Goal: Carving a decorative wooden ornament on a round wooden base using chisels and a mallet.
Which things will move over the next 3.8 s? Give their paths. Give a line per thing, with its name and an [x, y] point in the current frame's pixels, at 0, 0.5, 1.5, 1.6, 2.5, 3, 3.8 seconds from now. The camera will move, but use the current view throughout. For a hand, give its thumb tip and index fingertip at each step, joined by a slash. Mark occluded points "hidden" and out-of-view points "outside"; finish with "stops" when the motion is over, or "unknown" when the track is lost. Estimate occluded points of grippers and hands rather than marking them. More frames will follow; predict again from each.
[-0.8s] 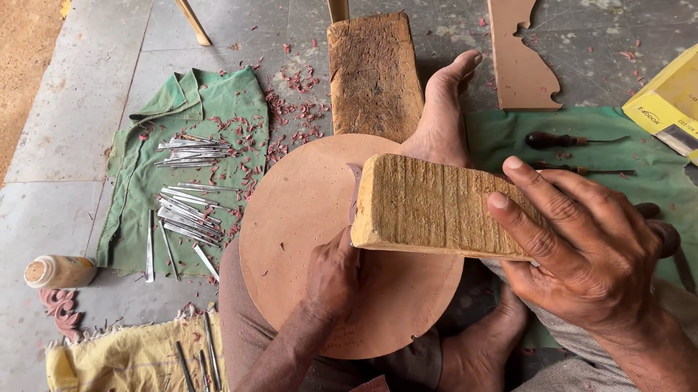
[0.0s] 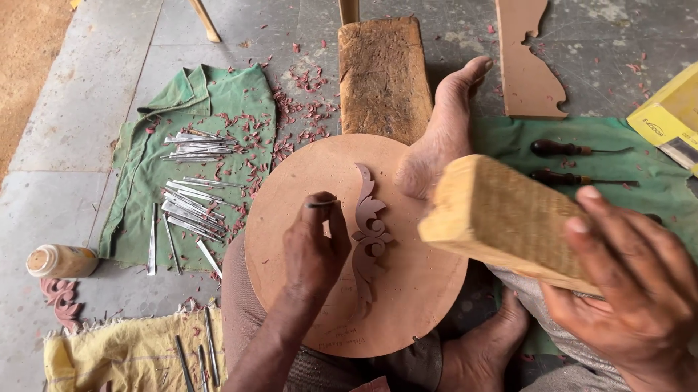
rectangular wooden block mallet: [518, 226] [537, 220] [436, 216] [429, 213] [432, 224] [452, 214] [618, 181]
thin metal carving chisel: [325, 205] [342, 198] hidden hidden hidden hidden [359, 289]
left hand: [340, 209]/[336, 201] [359, 229]/[358, 219] [365, 252]/[373, 239] [367, 254]/[373, 246] [372, 254]/[370, 246] [363, 246]/[370, 217] [362, 253]/[367, 256]
right hand: [548, 261]/[574, 215] [551, 266]/[591, 205] [487, 246]/[493, 196] [488, 244]/[468, 202] [487, 254]/[471, 208] [490, 259]/[504, 201] [580, 251]/[598, 215]

